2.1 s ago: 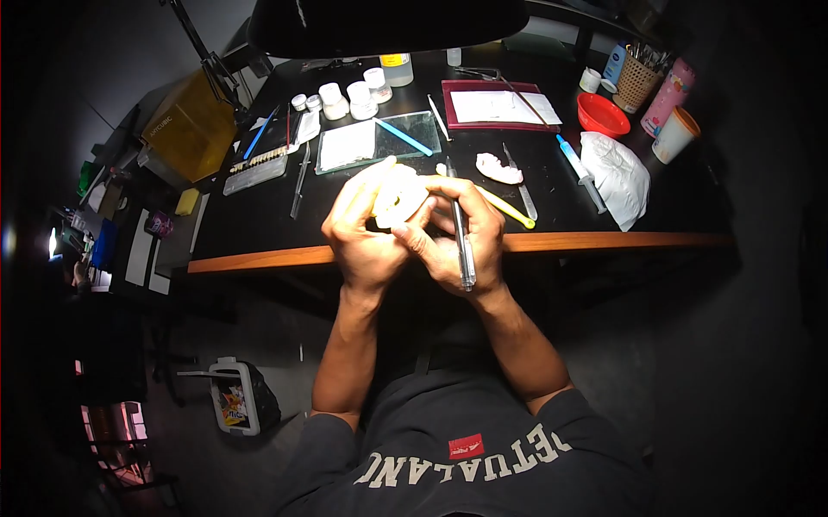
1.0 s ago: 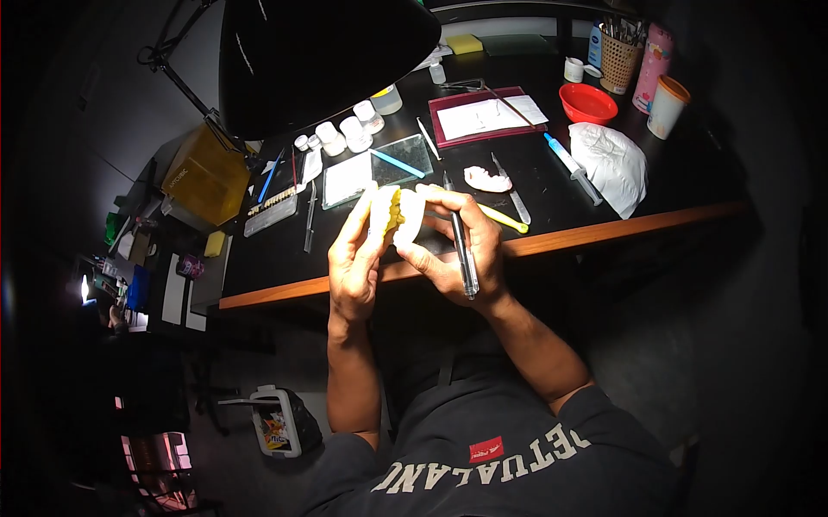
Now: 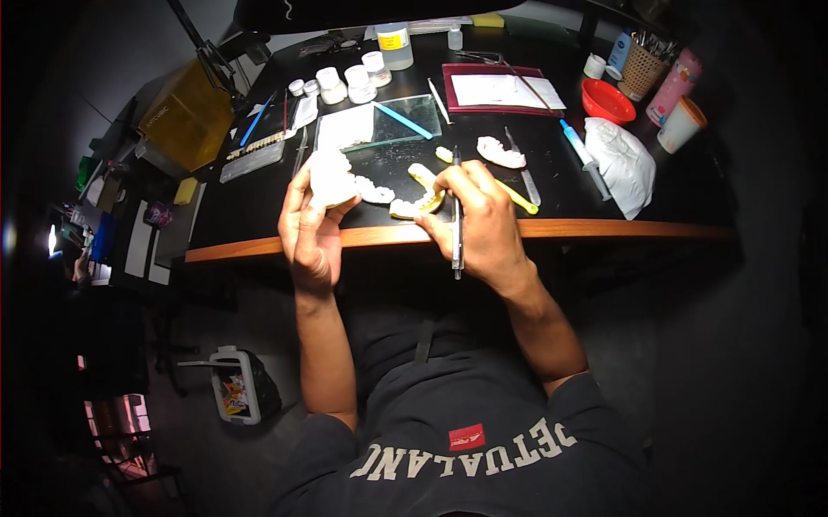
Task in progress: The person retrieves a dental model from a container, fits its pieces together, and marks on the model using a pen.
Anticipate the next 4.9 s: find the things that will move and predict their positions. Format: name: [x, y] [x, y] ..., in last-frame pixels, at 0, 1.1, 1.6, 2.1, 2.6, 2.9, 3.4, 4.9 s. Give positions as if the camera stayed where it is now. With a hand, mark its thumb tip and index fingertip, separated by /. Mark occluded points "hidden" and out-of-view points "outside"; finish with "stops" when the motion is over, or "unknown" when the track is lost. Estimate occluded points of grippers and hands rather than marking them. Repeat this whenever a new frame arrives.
yellow upper dental cast: [331, 178] [388, 237] [383, 247] [391, 252] [405, 255] [399, 255] [398, 255] [393, 265]
pale pink dental cast: [501, 154] [465, 190] [419, 218] [429, 238] [435, 248] [426, 255] [424, 255] [417, 262]
black pen: [457, 215] [512, 212] [494, 248] [488, 265] [487, 270] [480, 275] [481, 276] [478, 286]
left hand: [310, 200]/[317, 155] [364, 275]/[363, 198] [368, 291]/[354, 210] [380, 295]/[366, 212] [426, 294]/[391, 231] [419, 295]/[382, 227] [416, 296]/[381, 227] [408, 304]/[378, 233]
right hand: [423, 219]/[441, 191] [467, 190]/[477, 181] [440, 228]/[452, 221] [424, 279]/[452, 240] [441, 264]/[457, 244] [431, 273]/[450, 250] [431, 276]/[446, 252] [419, 294]/[436, 262]

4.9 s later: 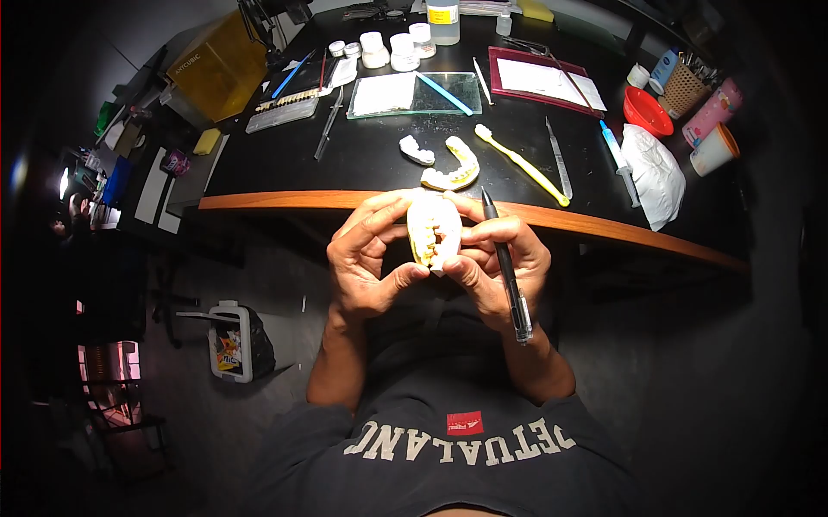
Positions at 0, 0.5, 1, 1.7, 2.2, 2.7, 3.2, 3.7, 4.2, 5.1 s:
yellow upper dental cast: [422, 231] [420, 235] [418, 234] [419, 233] [419, 232] [415, 245] [415, 248] [422, 236] [423, 241] [412, 252]
pale pink dental cast: [448, 233] [447, 236] [444, 234] [445, 234] [445, 232] [440, 244] [442, 250] [447, 244] [447, 247] [438, 258]
black pen: [507, 266] [508, 269] [504, 269] [503, 267] [499, 264] [492, 279] [496, 285] [490, 285] [487, 292] [481, 305]
left hand: [431, 275]/[411, 197] [427, 278]/[411, 203] [426, 276]/[408, 198] [423, 275]/[406, 199] [425, 274]/[408, 201] [416, 292]/[403, 210] [415, 298]/[403, 214] [415, 266]/[421, 202] [406, 260]/[423, 207] [399, 282]/[410, 220]
right hand: [446, 265]/[467, 235] [440, 269]/[464, 238] [434, 276]/[462, 232] [430, 282]/[458, 229] [433, 281]/[459, 229] [420, 297]/[453, 246] [424, 306]/[454, 254] [419, 286]/[452, 241] [418, 293]/[454, 245] [412, 307]/[445, 272]

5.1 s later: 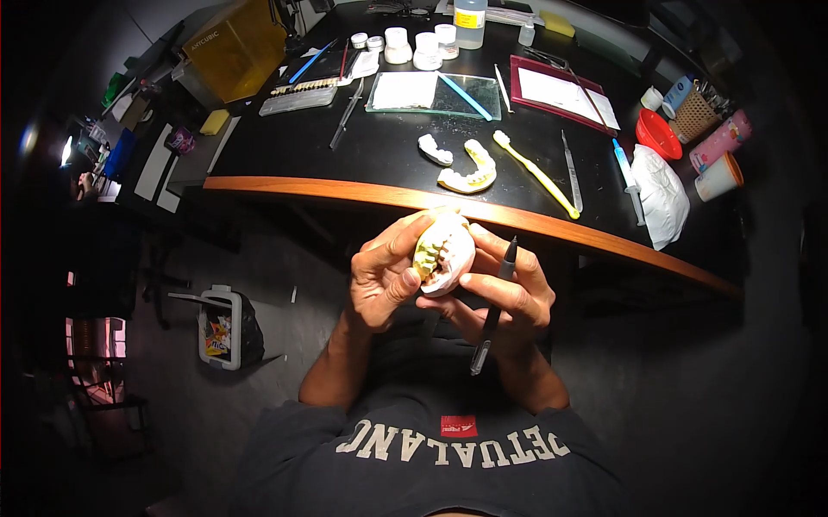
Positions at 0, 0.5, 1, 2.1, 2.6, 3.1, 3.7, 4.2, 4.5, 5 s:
pale pink dental cast: [457, 257] [457, 264] [453, 275] [455, 267] [460, 266] [463, 263] [458, 263] [455, 261] stops
left hand: [415, 279]/[430, 217] [413, 293]/[417, 214] [417, 315]/[417, 238] [414, 307]/[420, 228] [417, 308]/[422, 227] [424, 302]/[431, 222] [422, 288]/[431, 225] [425, 286]/[428, 227] [423, 281]/[427, 226] [410, 275]/[426, 221]
right hand: [425, 304]/[464, 272] [430, 309]/[463, 279] [427, 314]/[461, 291] [425, 321]/[463, 272] [428, 323]/[470, 265] [432, 317]/[471, 263] [428, 318]/[470, 261] [426, 317]/[470, 261] [419, 312]/[462, 262] [416, 310]/[461, 268]

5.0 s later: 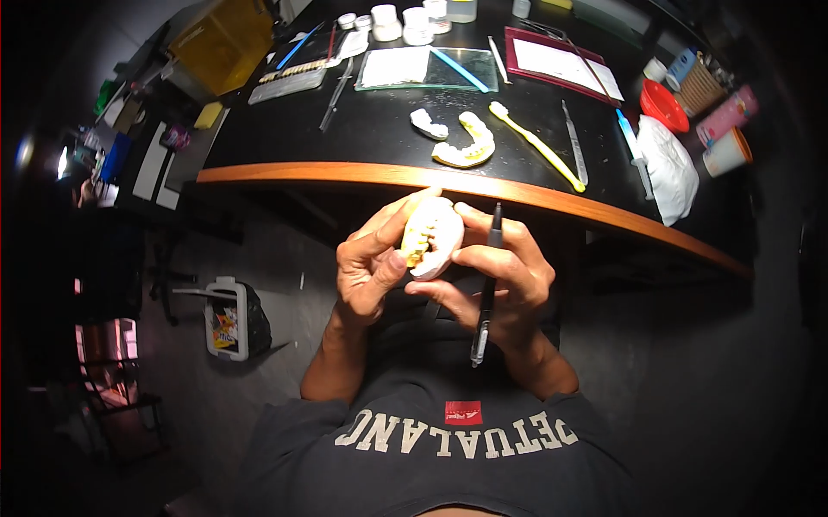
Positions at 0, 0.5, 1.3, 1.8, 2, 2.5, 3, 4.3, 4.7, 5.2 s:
yellow upper dental cast: [418, 234] [419, 240] [425, 223] [417, 220] [410, 219] [403, 218] [417, 223] [437, 257] [434, 260] [426, 270]
yellow horseshoe-shaped lower dental cast: [476, 150] [476, 150] [476, 150] [476, 150] [476, 150] [466, 147] [448, 243] [463, 259] [458, 265] [452, 271]
pale pink dental cast: [445, 242] [446, 253] [507, 188] [513, 144] [517, 146] [527, 151] [536, 156] stops
black pen: [488, 287] [485, 297] [543, 240] [537, 183] [523, 173] [523, 180] [519, 252] [514, 282] [510, 295] [505, 309]
left hand: [404, 256]/[419, 198] [397, 260]/[419, 202] [396, 242]/[413, 188] [380, 237]/[405, 189] [369, 227]/[407, 190] [352, 219]/[402, 189] [389, 235]/[415, 191] [444, 302]/[425, 229] [435, 312]/[425, 235] [422, 318]/[415, 246]
right hand: [412, 294]/[457, 247] [414, 301]/[454, 260] [478, 215]/[523, 197] [507, 162]/[527, 144] [499, 158]/[500, 136] [489, 161]/[489, 155] [464, 252]/[481, 239] [448, 311]/[494, 256] [433, 319]/[488, 272] [426, 328]/[478, 288]

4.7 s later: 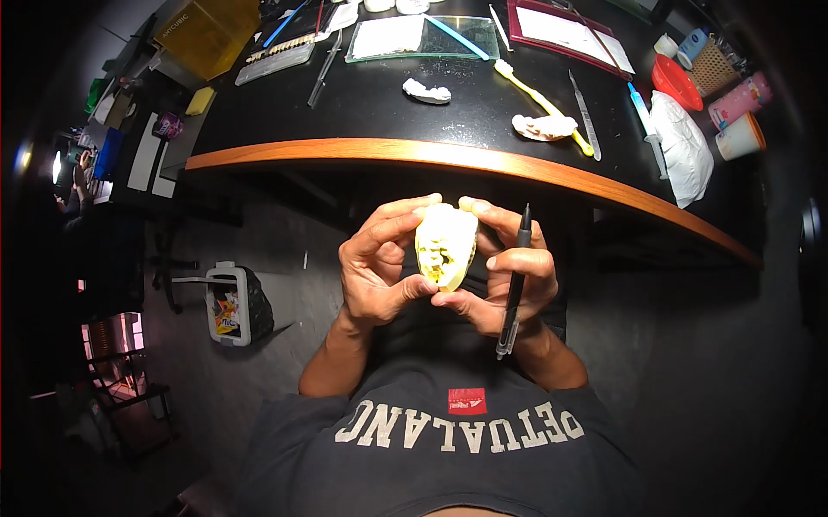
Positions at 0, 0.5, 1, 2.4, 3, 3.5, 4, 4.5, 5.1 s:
yellow upper dental cast: [431, 243] [423, 253] [419, 248] [418, 265] stops
yellow horseshoe-shaped lower dental cast: [458, 247] [451, 255] [447, 249] [446, 265] [449, 268] [455, 263] stops
black pen: [516, 282] [510, 298] [508, 285] [507, 296] [503, 296] [506, 290] [500, 289] stops
left hand: [433, 299]/[421, 215] [419, 306]/[409, 227] [420, 302]/[408, 217] [416, 321]/[403, 240] [411, 325]/[409, 238] [418, 326]/[415, 234] [421, 326]/[414, 236] stops
right hand: [431, 307]/[491, 256] [423, 317]/[480, 275] [421, 310]/[482, 254] [421, 327]/[477, 271] [420, 333]/[470, 268] [427, 331]/[475, 260] [423, 331]/[470, 257] stops

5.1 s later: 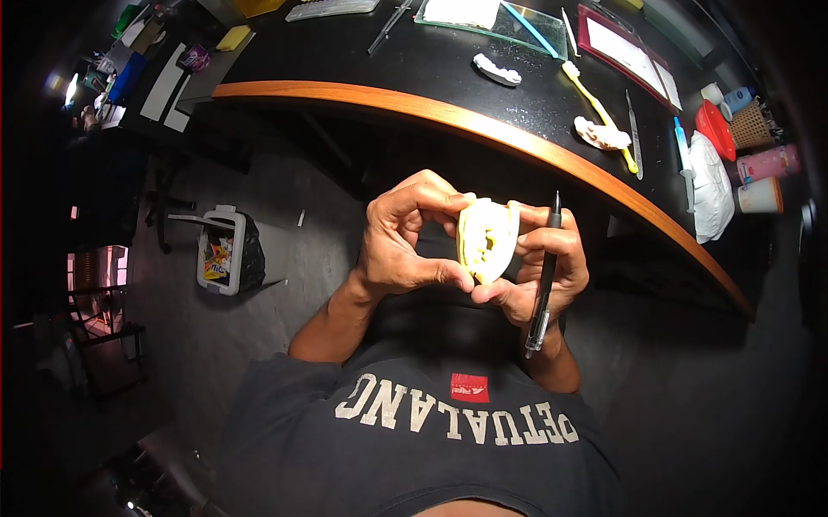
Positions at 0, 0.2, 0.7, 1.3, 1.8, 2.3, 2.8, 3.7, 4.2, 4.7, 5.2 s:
yellow upper dental cast: [472, 238] [472, 237] [455, 249] [464, 240] [435, 208] [453, 216] [440, 208] [430, 194] [449, 197] [475, 213] [481, 234]
yellow horseshoe-shaped lower dental cast: [502, 242] [503, 240] [509, 228] [497, 244] [540, 115] [528, 93] [516, 104] [527, 103] stops
pale pink dental cast: [602, 134] [602, 134] [602, 134] [602, 134] [602, 134] [602, 134] [602, 134] [603, 134] [596, 197] [495, 239] [499, 240]
black pen: [546, 275] [546, 276] [540, 303] [543, 296] [583, 188] [528, 139] [520, 139] [626, 190] [652, 267] [566, 265] [557, 260]
left hand: [466, 299]/[470, 205] [468, 293]/[472, 204] [465, 303]/[457, 216] [464, 286]/[460, 213] [418, 250]/[419, 167] [440, 256]/[436, 174] [428, 252]/[422, 166] [382, 213]/[427, 152] [438, 233]/[441, 160] [458, 250]/[467, 173] [475, 281]/[478, 193]
right hand: [462, 305]/[518, 238] [462, 299]/[523, 236] [478, 293]/[522, 235] [461, 291]/[516, 250] [501, 147]/[563, 107] [499, 112]/[551, 95] [486, 113]/[532, 85] [601, 145]/[623, 129] [601, 211]/[635, 197] [521, 244]/[513, 203] [535, 227]/[528, 218]

